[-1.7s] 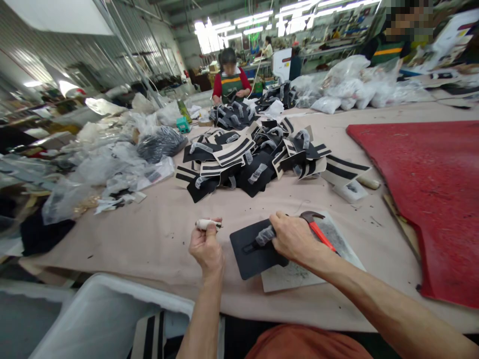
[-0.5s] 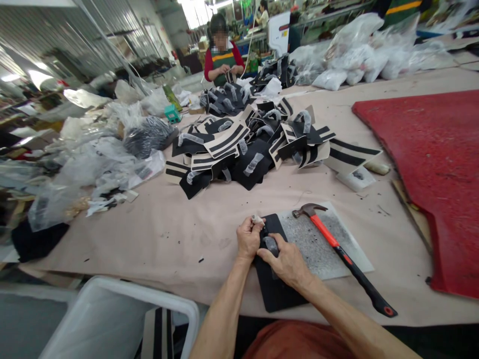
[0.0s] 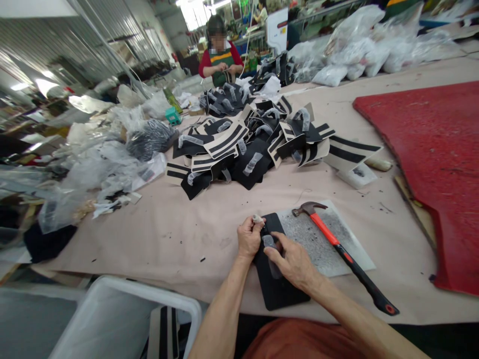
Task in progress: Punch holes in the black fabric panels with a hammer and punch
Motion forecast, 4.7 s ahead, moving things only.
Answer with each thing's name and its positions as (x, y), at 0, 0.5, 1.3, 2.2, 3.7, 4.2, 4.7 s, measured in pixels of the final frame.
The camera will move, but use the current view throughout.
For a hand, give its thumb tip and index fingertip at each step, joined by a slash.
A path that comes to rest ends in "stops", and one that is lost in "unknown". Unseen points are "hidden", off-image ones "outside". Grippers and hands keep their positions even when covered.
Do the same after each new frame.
claw hammer with orange and black handle: (341, 250) (345, 264) (296, 226) (337, 248) stops
hole punch with white wrapped grip: (258, 220) (262, 223) (263, 225) (233, 213) (219, 276) (237, 238) (255, 223)
black fabric panel with wrapped handle: (251, 166) (251, 166) (251, 166) (251, 166) (242, 168) (272, 265) (278, 264)
left hand: (262, 222)/(264, 220) (264, 224)/(266, 221) (265, 225)/(270, 223) (240, 211)/(242, 215) (220, 273)/(223, 271) (242, 238)/(243, 235) (259, 223)/(260, 221)
right hand: (268, 246)/(271, 234) (326, 248)/(332, 253) (304, 223)/(314, 229) (277, 246)/(262, 245) (248, 178)/(256, 173) (269, 253)/(273, 236) (270, 249)/(269, 245)

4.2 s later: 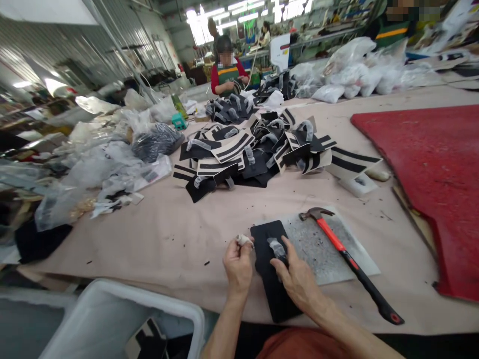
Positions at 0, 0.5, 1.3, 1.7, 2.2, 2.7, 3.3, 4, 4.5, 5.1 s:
claw hammer with orange and black handle: (345, 255) (345, 255) (345, 255) (345, 252) (342, 246) (385, 175) (334, 238) (344, 247) stops
hole punch with white wrapped grip: (244, 241) (261, 227) (264, 227) (267, 230) (267, 227) (268, 227) (270, 228) (195, 229) (252, 228) (261, 224)
black fabric panel with wrapped handle: (278, 269) (284, 269) (284, 267) (288, 267) (291, 265) (291, 262) (292, 263) (264, 253) (285, 261) (284, 263)
left hand: (250, 241)/(249, 239) (265, 227)/(266, 226) (267, 228)/(268, 227) (269, 231)/(271, 227) (269, 229)/(271, 227) (269, 231)/(272, 228) (270, 231)/(273, 228) (204, 225)/(202, 226) (257, 226)/(257, 224) (266, 224)/(267, 222)
right hand: (276, 258)/(279, 241) (276, 253)/(275, 250) (273, 259)/(274, 250) (335, 253)/(340, 251) (329, 236)/(332, 251) (345, 215)/(343, 226) (323, 240)/(322, 235) (274, 244)/(267, 238) (272, 246)/(275, 237) (270, 251)/(274, 244)

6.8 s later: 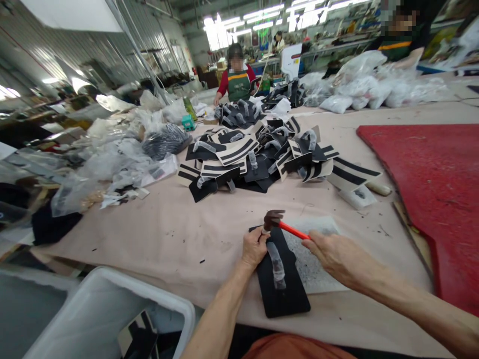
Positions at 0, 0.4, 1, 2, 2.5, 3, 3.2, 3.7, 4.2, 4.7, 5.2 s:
claw hammer with orange and black handle: (309, 239) (309, 247) (332, 257) stops
hole punch with white wrapped grip: (266, 232) (266, 232) (266, 232) (228, 263) (206, 282) (225, 252) (250, 242) (258, 246) (262, 245) (252, 222) (259, 227)
black fabric panel with wrapped handle: (222, 179) (222, 179) (222, 179) (222, 179) (217, 181) (276, 252) (281, 279) (284, 265) (282, 263) (276, 271) (277, 271)
right hand: (304, 238)/(315, 247) (305, 239)/(316, 248) (282, 258)/(267, 252) (167, 276)/(158, 260) (223, 181)/(225, 181) (298, 256)/(297, 254) (302, 293)/(302, 285) (296, 295)/(293, 303) (287, 249)/(278, 234) (276, 247)/(265, 245) (282, 257)/(266, 248)

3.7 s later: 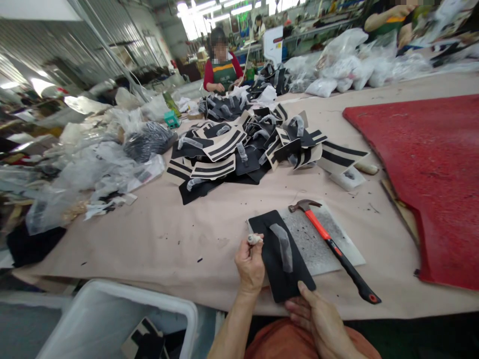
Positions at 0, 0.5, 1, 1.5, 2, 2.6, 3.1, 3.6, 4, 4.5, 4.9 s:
claw hammer with orange and black handle: (330, 243) (330, 243) (330, 243) (330, 243) (330, 243) (325, 237) (315, 216) (333, 198) (333, 234) (341, 244) (341, 244)
hole punch with white wrapped grip: (254, 239) (259, 238) (247, 216) (254, 221) (255, 221) (260, 224) (260, 222) (261, 223) (261, 225) (250, 216) (195, 231)
black fabric panel with wrapped handle: (281, 254) (280, 252) (274, 261) (275, 260) (275, 260) (274, 260) (274, 260) (275, 259) (275, 262) (273, 260) (264, 251)
left hand: (258, 240)/(259, 237) (262, 241)/(264, 238) (253, 217)/(252, 214) (258, 223)/(259, 218) (259, 223)/(260, 220) (261, 226)/(266, 222) (262, 225)/(267, 224) (261, 225)/(266, 224) (262, 224)/(266, 224) (252, 216)/(253, 218) (202, 227)/(204, 228)
right hand: (295, 281)/(293, 290) (283, 239)/(273, 225) (272, 238)/(261, 238) (279, 247)/(263, 241) (277, 246)/(262, 241) (314, 238)/(314, 231) (312, 221)/(315, 232) (308, 214)/(307, 222) (325, 226)/(332, 240) (274, 260)/(260, 262) (260, 231)/(263, 228)

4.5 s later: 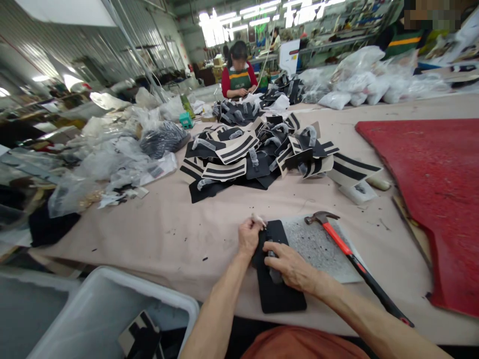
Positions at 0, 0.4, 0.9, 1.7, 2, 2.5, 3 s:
claw hammer with orange and black handle: (351, 257) (351, 257) (351, 257) (351, 257) (351, 257) (347, 253) (327, 221)
hole punch with white wrapped grip: (257, 220) (205, 229) (247, 232) (262, 222) (264, 222) (267, 224) (267, 224)
black fabric panel with wrapped handle: (278, 266) (271, 256) (282, 260) stops
left hand: (259, 221)/(260, 223) (212, 227)/(213, 227) (251, 232)/(253, 232) (266, 224)/(268, 222) (267, 225)/(269, 223) (270, 226)/(274, 224) (270, 225)/(274, 226)
right hand: (279, 267)/(265, 267) (268, 236)/(270, 233) (274, 242)/(274, 232) (266, 256)/(272, 237) (265, 255)/(272, 237) (334, 252)/(339, 248) (315, 227)/(319, 238)

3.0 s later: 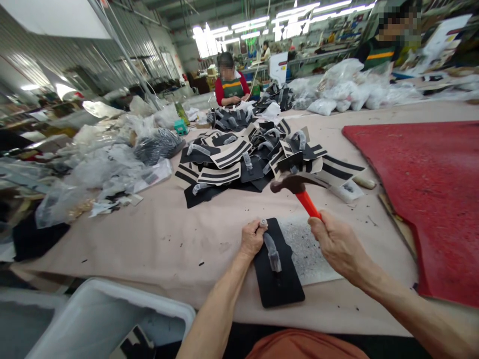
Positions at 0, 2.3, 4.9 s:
claw hammer with orange and black handle: (317, 217) (337, 252) (337, 252)
black fabric panel with wrapped handle: (341, 170) (341, 170) (267, 201)

